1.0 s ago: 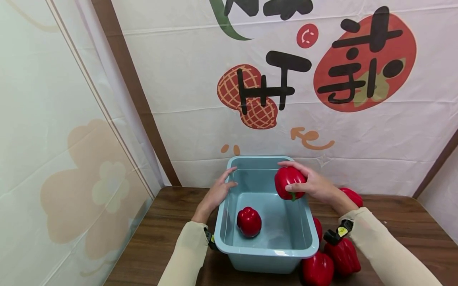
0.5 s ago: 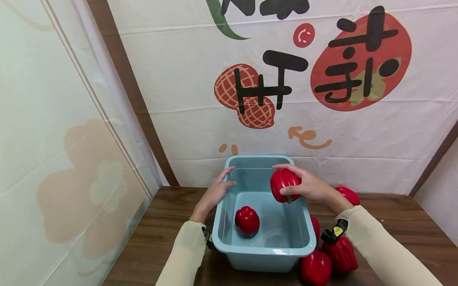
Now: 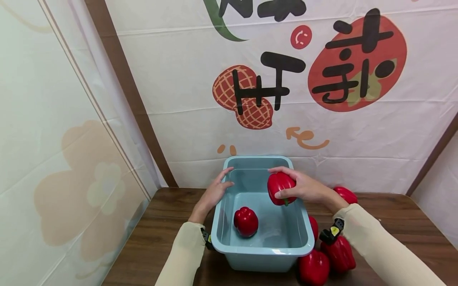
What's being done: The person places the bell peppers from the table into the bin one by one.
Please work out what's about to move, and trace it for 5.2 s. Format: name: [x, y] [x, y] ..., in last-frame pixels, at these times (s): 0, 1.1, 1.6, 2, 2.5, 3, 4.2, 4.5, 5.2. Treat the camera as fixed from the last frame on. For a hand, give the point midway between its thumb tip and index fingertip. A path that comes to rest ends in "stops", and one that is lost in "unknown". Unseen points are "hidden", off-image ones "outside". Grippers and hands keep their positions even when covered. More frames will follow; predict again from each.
red bell pepper: [282, 188] [279, 193] [278, 195] [277, 198] [277, 202] [277, 222] stops
right hand: [264, 184] [261, 189] [260, 193] [259, 195] [257, 197] [256, 195] [269, 187] [278, 182] [294, 186]

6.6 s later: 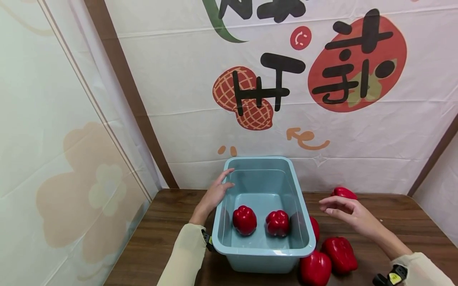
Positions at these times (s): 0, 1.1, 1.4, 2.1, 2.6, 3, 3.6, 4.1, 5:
red bell pepper: [340, 255] [340, 255] [340, 255] [339, 254] [340, 254] [340, 253] [340, 254] [340, 250] [341, 245]
right hand: [315, 207] [321, 229] [321, 233] [321, 238] [319, 242] [320, 243] [321, 243] [321, 239] [322, 233]

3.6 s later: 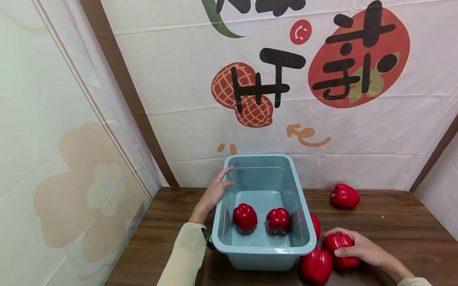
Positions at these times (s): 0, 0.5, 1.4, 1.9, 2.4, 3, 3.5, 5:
red bell pepper: [341, 252] [341, 248] [342, 243] [344, 241] [346, 234] [348, 229] [348, 225] [347, 217]
right hand: [321, 241] [321, 237] [323, 231] [324, 229] [327, 223] [328, 218] [328, 214] [327, 206]

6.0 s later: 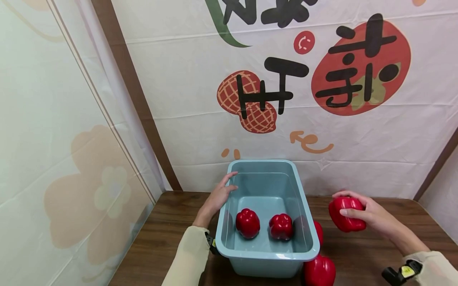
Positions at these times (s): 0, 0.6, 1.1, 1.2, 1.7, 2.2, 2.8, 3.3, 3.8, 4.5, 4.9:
red bell pepper: [348, 214] [346, 209] [344, 206] [343, 205] [338, 202] [331, 199] [324, 194] [317, 192] [309, 193] [299, 196] [294, 199]
right hand: [327, 204] [326, 199] [325, 197] [325, 196] [320, 194] [313, 190] [306, 187] [299, 185] [290, 187] [279, 191] [273, 196]

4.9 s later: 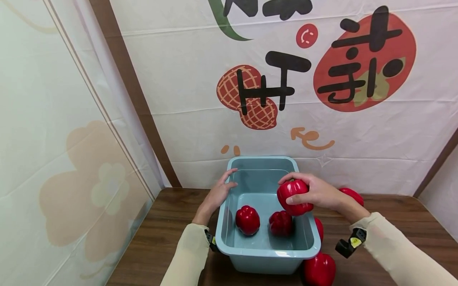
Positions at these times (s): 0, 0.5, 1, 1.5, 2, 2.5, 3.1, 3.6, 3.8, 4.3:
red bell pepper: [295, 197] [288, 203] [288, 211] [287, 216] [289, 218] [289, 220] [288, 221] [290, 223] [273, 240] [273, 240]
right hand: [274, 194] [267, 200] [265, 207] [263, 212] [263, 214] [262, 216] [261, 216] [258, 208] [257, 204] [263, 200]

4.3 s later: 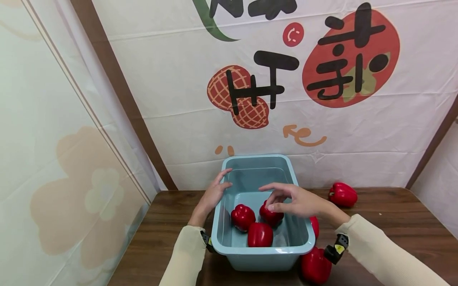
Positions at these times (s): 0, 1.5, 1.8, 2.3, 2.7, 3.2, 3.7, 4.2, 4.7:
right hand: [256, 198] [308, 189] [310, 191] [309, 199] [305, 206] [301, 211] [297, 214] [296, 218] [296, 220]

